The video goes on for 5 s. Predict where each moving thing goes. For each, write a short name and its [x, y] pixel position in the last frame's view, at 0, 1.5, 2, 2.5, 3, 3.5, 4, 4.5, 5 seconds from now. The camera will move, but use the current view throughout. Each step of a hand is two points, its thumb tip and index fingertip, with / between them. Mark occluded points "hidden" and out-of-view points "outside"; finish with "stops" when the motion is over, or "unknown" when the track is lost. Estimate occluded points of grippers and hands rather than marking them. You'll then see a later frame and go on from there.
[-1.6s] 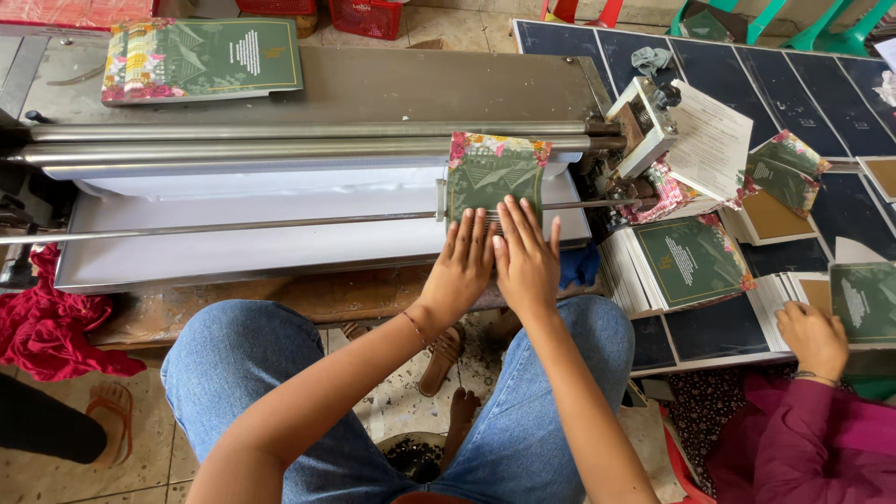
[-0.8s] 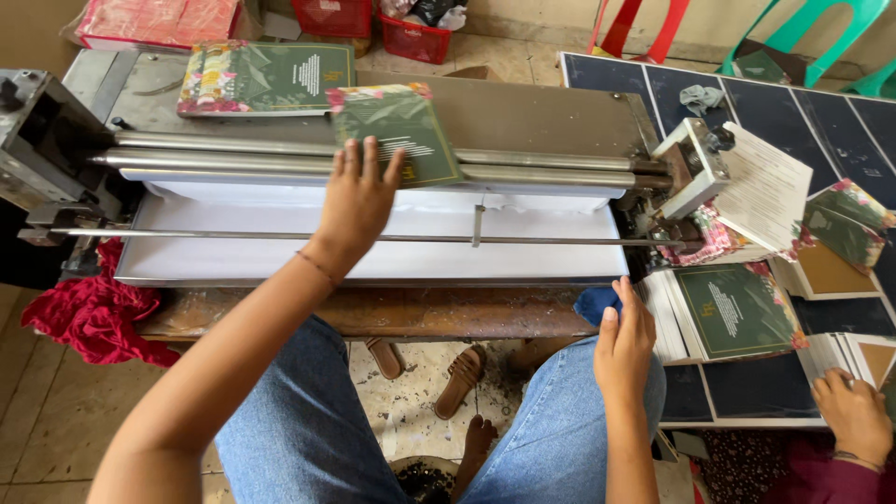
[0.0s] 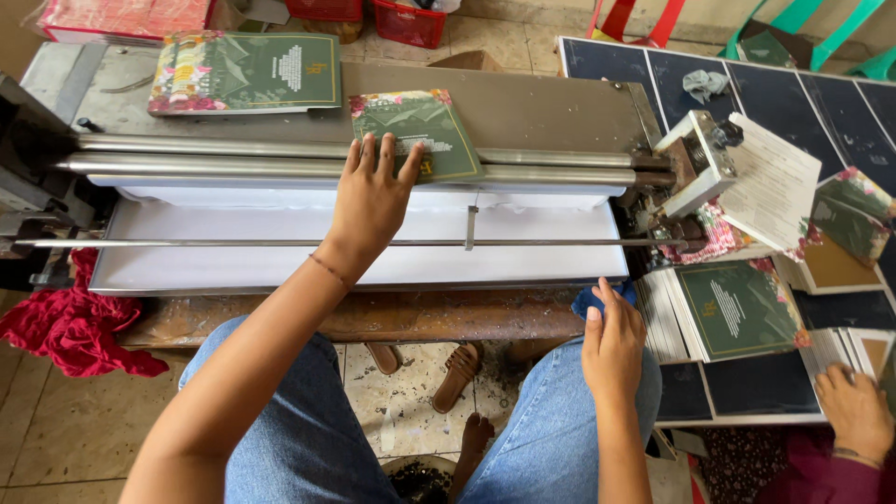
small bunch of green floral cards: [414, 137] [481, 147] [447, 145] [429, 146] [465, 149] [482, 149] [475, 148] [471, 147] [467, 145]
left hand: [411, 181]/[433, 149] [469, 176]/[494, 144] [431, 192]/[449, 156] [416, 196]/[431, 161] [456, 191]/[469, 158] [475, 211]/[487, 153] [467, 196]/[482, 153] [459, 196]/[475, 158] [455, 196]/[471, 157]
right hand: [595, 315]/[602, 287] [579, 319]/[588, 291] [577, 320]/[586, 295] [576, 322]/[581, 299] [570, 319]/[575, 298] [574, 322]/[578, 301] [584, 320]/[582, 316] [625, 325]/[604, 349] [619, 327]/[590, 357]

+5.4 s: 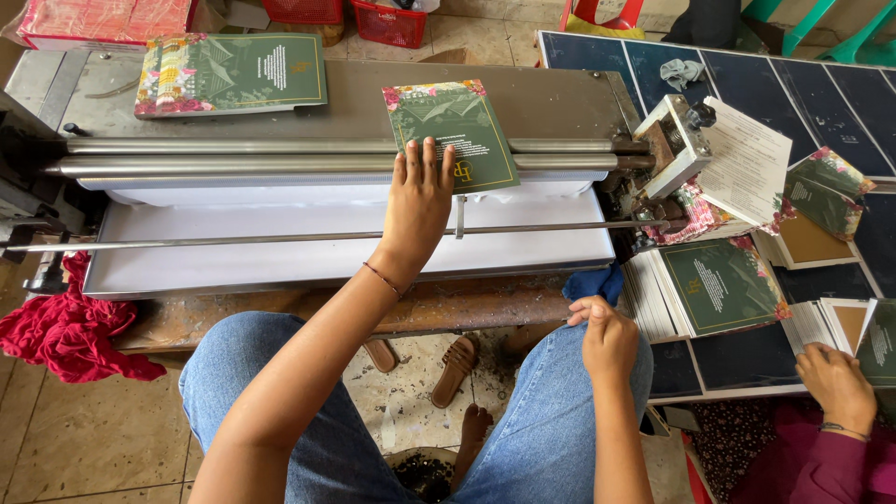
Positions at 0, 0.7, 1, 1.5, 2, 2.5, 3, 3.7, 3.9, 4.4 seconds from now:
small bunch of green floral cards: [449, 137] [457, 138] [547, 142] [385, 143] [553, 150] [416, 142] [531, 140] [418, 137] [400, 135] [502, 139]
left hand: [440, 188]/[454, 149] [457, 182]/[466, 148] [543, 172]/[559, 140] [370, 203]/[387, 166] [546, 182]/[563, 149] [406, 193]/[421, 158] [545, 169]/[556, 147] [416, 189]/[447, 164] [403, 183]/[432, 158] [510, 177]/[538, 149]
right hand: [602, 308]/[574, 319] [592, 304]/[569, 312] [583, 303]/[566, 310] [582, 307]/[568, 313] [565, 303]/[554, 309] [583, 308]/[568, 316] [571, 307]/[560, 312] stops

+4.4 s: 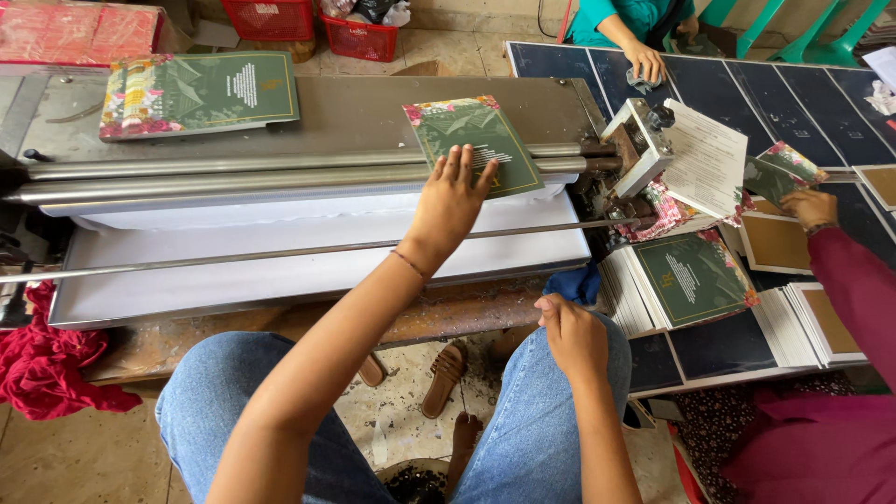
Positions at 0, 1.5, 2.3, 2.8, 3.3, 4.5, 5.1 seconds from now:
small bunch of green floral cards: [472, 147] [425, 147] [467, 158] [539, 130] [214, 23] [172, 64] [195, 68]
left hand: [481, 183]/[507, 155] [434, 194]/[447, 163] [441, 194]/[465, 169] [385, 166]/[374, 98] [175, 30]/outside [162, 73]/[115, 87] [170, 86]/[142, 93]
right hand: [545, 308]/[541, 316] [543, 310]/[538, 317] [574, 290]/[538, 288] [561, 178]/[578, 133] [233, 12]/outside [240, 103]/[258, 78] [224, 91]/[270, 58]

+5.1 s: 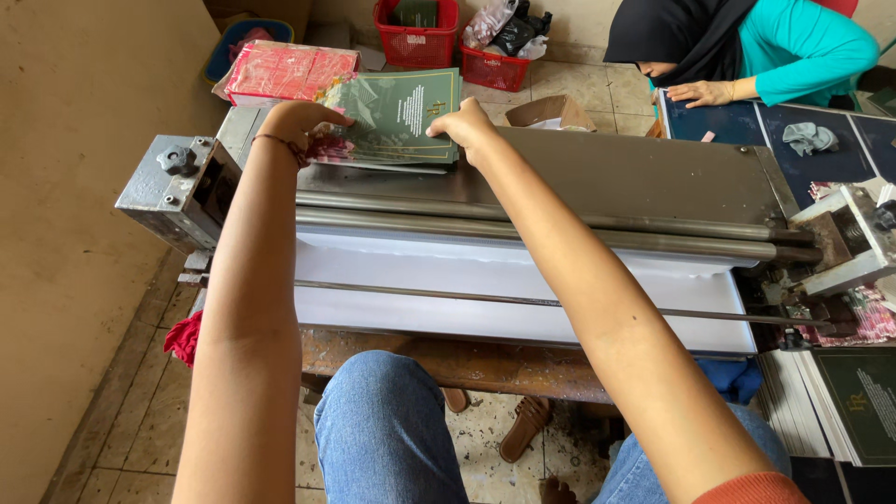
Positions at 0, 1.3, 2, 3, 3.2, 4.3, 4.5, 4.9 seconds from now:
thick stack of green floral cards: [384, 148] [383, 109] [384, 122] [394, 121] [394, 118] [380, 135] stops
left hand: [367, 130]/[339, 131] [364, 101]/[323, 60] [364, 113]/[336, 95] [342, 143]/[335, 108] [350, 145]/[328, 119] [356, 127]/[325, 159] [353, 128]/[331, 120] [370, 144]/[325, 130]
right hand: [413, 139]/[451, 108] [432, 105]/[449, 105] [378, 132]/[399, 48] [454, 125]/[451, 82] [445, 113]/[455, 79] [386, 171]/[392, 173] [390, 172]/[389, 163] [389, 176]/[394, 159]

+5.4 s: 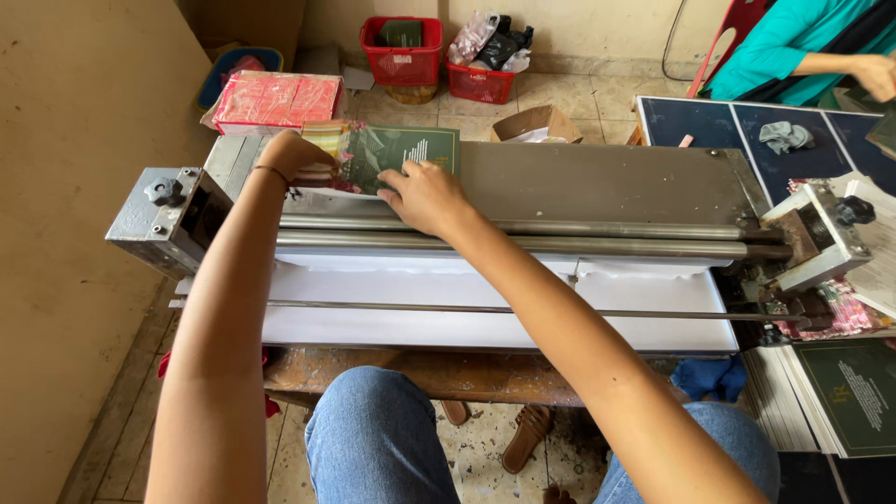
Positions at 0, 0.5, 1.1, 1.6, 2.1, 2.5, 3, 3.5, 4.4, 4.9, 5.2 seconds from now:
thick stack of green floral cards: [375, 160] [381, 153] [387, 156] [392, 159] stops
green floral card with white back: hidden hidden hidden hidden hidden hidden hidden [457, 133] [575, 158] [561, 176] [561, 212]
left hand: [358, 170]/[313, 151] [375, 156]/[305, 123] [370, 174]/[287, 131] [334, 131]/[270, 96] [346, 301]/[347, 295] [618, 317]/[595, 268] [531, 158]/[519, 159] [494, 153]/[457, 150] [571, 195]/[563, 187] [610, 198]/[548, 217] [553, 181]/[509, 168]
right hand: [366, 192]/[375, 180] [375, 198]/[376, 182] [382, 203]/[386, 190] [386, 197]/[397, 196] [495, 242]/[501, 200] [554, 340]/[593, 246] [753, 346]/[716, 375] [772, 377]/[708, 381] [754, 380]/[704, 379] [730, 358]/[693, 347] [627, 334]/[628, 311]

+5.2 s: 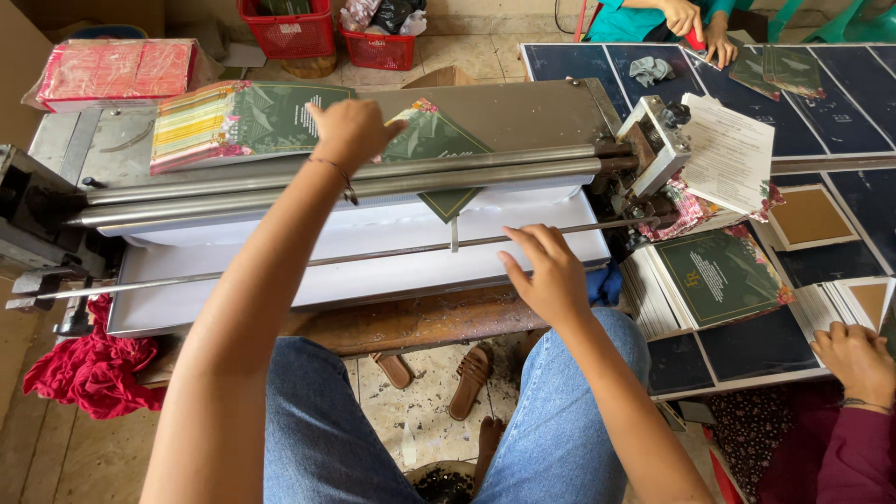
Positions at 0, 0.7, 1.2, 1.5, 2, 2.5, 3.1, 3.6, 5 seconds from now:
green floral card with white back: [435, 157] [447, 239] [522, 226] [638, 264] [583, 336] [515, 323] [572, 311] [848, 141] hidden
green floral card with white back: hidden [322, 70] [405, 97] [423, 127] [440, 181] [447, 230] [601, 293] [861, 130] hidden
green floral card with white back: hidden hidden hidden hidden hidden hidden hidden [295, 118] [450, 192]
left hand: [419, 126]/[380, 120] [332, 93]/[330, 104] [426, 127]/[413, 137] [448, 143]/[429, 140] [464, 259]/[464, 216] [468, 286]/[473, 260] [473, 253]/[466, 201] [374, 144]/[323, 117] [360, 130]/[314, 118]
right hand: [506, 260]/[505, 240] [496, 283]/[463, 268] [598, 296]/[588, 274] [691, 334]/[687, 313] [636, 376]/[627, 342] [550, 353]/[540, 318] [669, 320]/[699, 282] unknown

